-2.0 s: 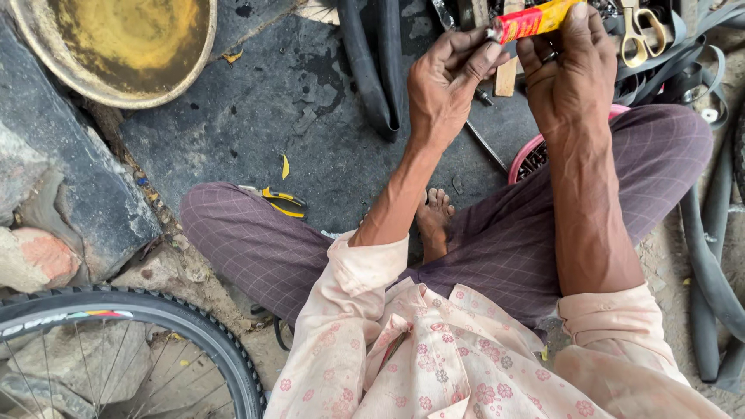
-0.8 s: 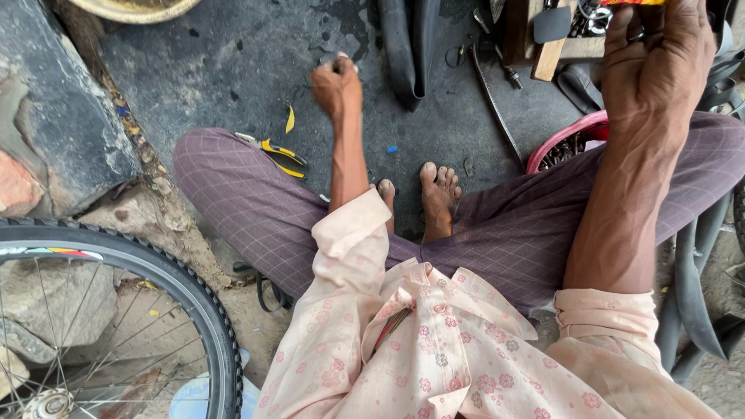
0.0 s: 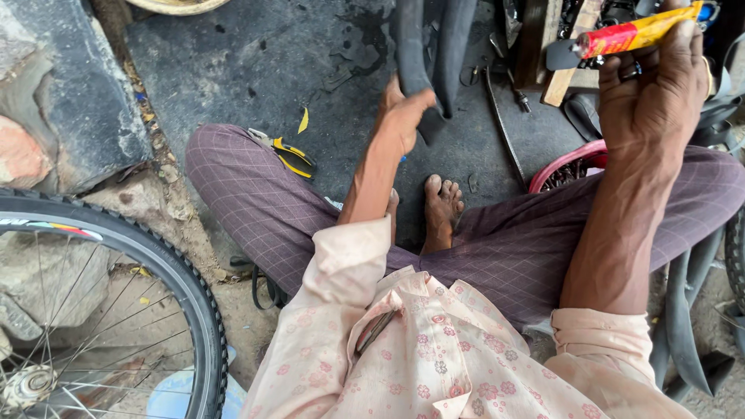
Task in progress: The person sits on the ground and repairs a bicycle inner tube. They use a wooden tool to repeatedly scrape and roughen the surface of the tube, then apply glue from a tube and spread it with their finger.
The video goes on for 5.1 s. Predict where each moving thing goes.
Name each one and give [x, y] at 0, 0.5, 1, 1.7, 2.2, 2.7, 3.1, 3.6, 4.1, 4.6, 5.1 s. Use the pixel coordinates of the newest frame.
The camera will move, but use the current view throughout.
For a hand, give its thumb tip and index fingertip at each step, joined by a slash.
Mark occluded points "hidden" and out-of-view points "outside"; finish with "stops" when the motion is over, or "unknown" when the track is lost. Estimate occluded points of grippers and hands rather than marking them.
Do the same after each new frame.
red and yellow glue tube: [640, 33] [568, 4] [300, 16] [285, 66] [277, 71] [278, 79] [306, 73] [340, 66] [271, 86] [627, 38] [594, 45]
black rubber inner tube: [414, 64] [393, 53] [339, 74] [331, 96] [339, 95] [345, 99] [346, 97] [341, 96] [341, 95] [373, 70] [400, 73]
left hand: [431, 100]/[417, 70] [432, 160]/[411, 82] [418, 144]/[393, 85] [420, 145]/[408, 86] [420, 140]/[422, 93] [424, 139]/[423, 93] [424, 140]/[421, 88] [420, 137]/[415, 87] [418, 136]/[413, 86] [424, 130]/[412, 79] [433, 142]/[419, 83]
right hand: [690, 31]/[671, 22] [660, 39]/[649, 20] [478, 31]/[477, 12] [480, 29]/[488, 35] [481, 32]/[491, 36] [483, 32]/[493, 38] [494, 30]/[492, 24] [508, 30]/[508, 27] [466, 72]/[480, 53] [666, 41]/[676, 28] [633, 20]/[638, 16]

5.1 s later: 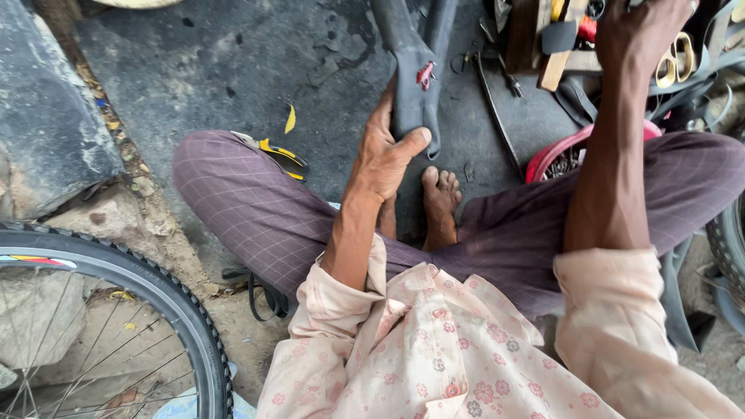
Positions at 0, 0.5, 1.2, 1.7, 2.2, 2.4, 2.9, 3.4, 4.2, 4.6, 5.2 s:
black rubber inner tube: [418, 79] [417, 84] [419, 89] [419, 97] [418, 89] [420, 90] [418, 105] [410, 102] [413, 92] stops
left hand: [424, 135]/[407, 70] [423, 145]/[420, 85] [419, 150]/[427, 113] [419, 154]/[426, 127] [415, 153]/[420, 123] [415, 154]/[422, 124] [410, 153]/[415, 122] [419, 150]/[420, 120] [417, 144]/[417, 117] stops
right hand: outside [436, 132]/[423, 78] [460, 131]/[421, 102] [465, 140]/[420, 120] [457, 132]/[417, 107] [457, 119]/[422, 96] [468, 109]/[421, 78] [470, 119]/[420, 104] [445, 130]/[412, 111] [450, 116]/[419, 98] [452, 132]/[412, 107]

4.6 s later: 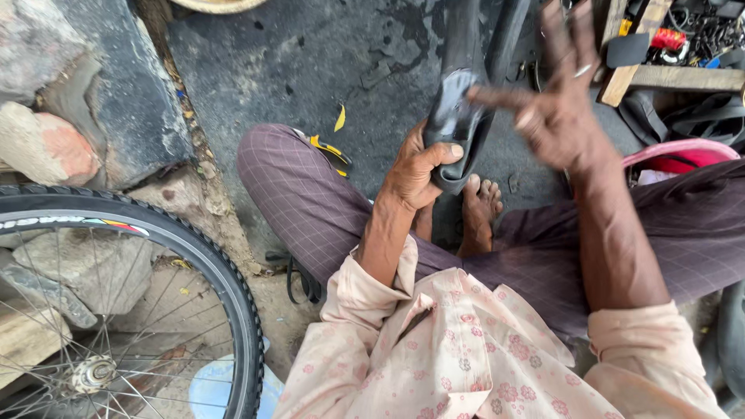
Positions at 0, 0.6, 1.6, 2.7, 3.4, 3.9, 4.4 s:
black rubber inner tube: [455, 102] [457, 98] [454, 93] [452, 95] [443, 89] stops
left hand: [456, 150]/[458, 127] [454, 147]/[459, 123] [457, 149]/[460, 119] [446, 149]/[450, 103] [436, 144]/[443, 107] [438, 146]/[445, 107] [439, 149]/[441, 95]
right hand: [493, 123]/[464, 104] [495, 139]/[457, 113] [472, 139]/[444, 115] [491, 132]/[465, 98] [485, 131]/[464, 89] [489, 129]/[473, 92] [468, 164]/[454, 129]

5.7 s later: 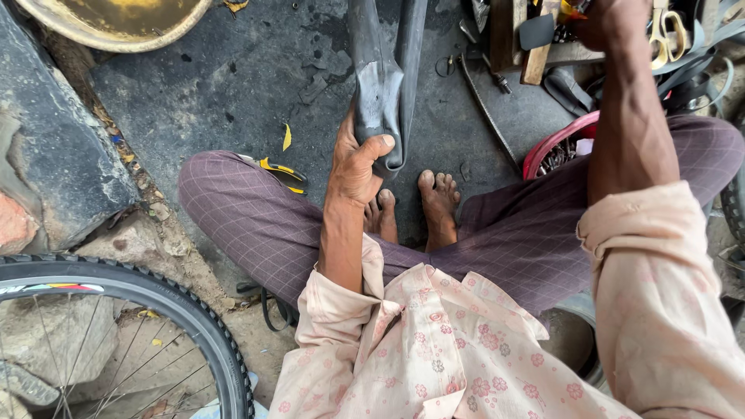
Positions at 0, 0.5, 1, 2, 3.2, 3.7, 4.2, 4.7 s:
red and yellow glue tube: [573, 8] hidden hidden [530, 24] [565, 7] [567, 5] [571, 2] hidden
black rubber inner tube: [378, 93] [382, 87] [386, 71] [372, 64] [382, 53] stops
left hand: [388, 143]/[381, 89] [393, 129]/[382, 76] [402, 107]/[380, 62] [392, 87]/[359, 62] [371, 68]/[344, 57] [356, 51]/[350, 36] [359, 51]/[357, 32] [299, 60]/[354, 9]
right hand: [579, 11]/[586, 3] outside outside outside [548, 25]/[565, 22] [551, 22]/[565, 17] [554, 27]/[560, 24] [528, 17]/[539, 13]

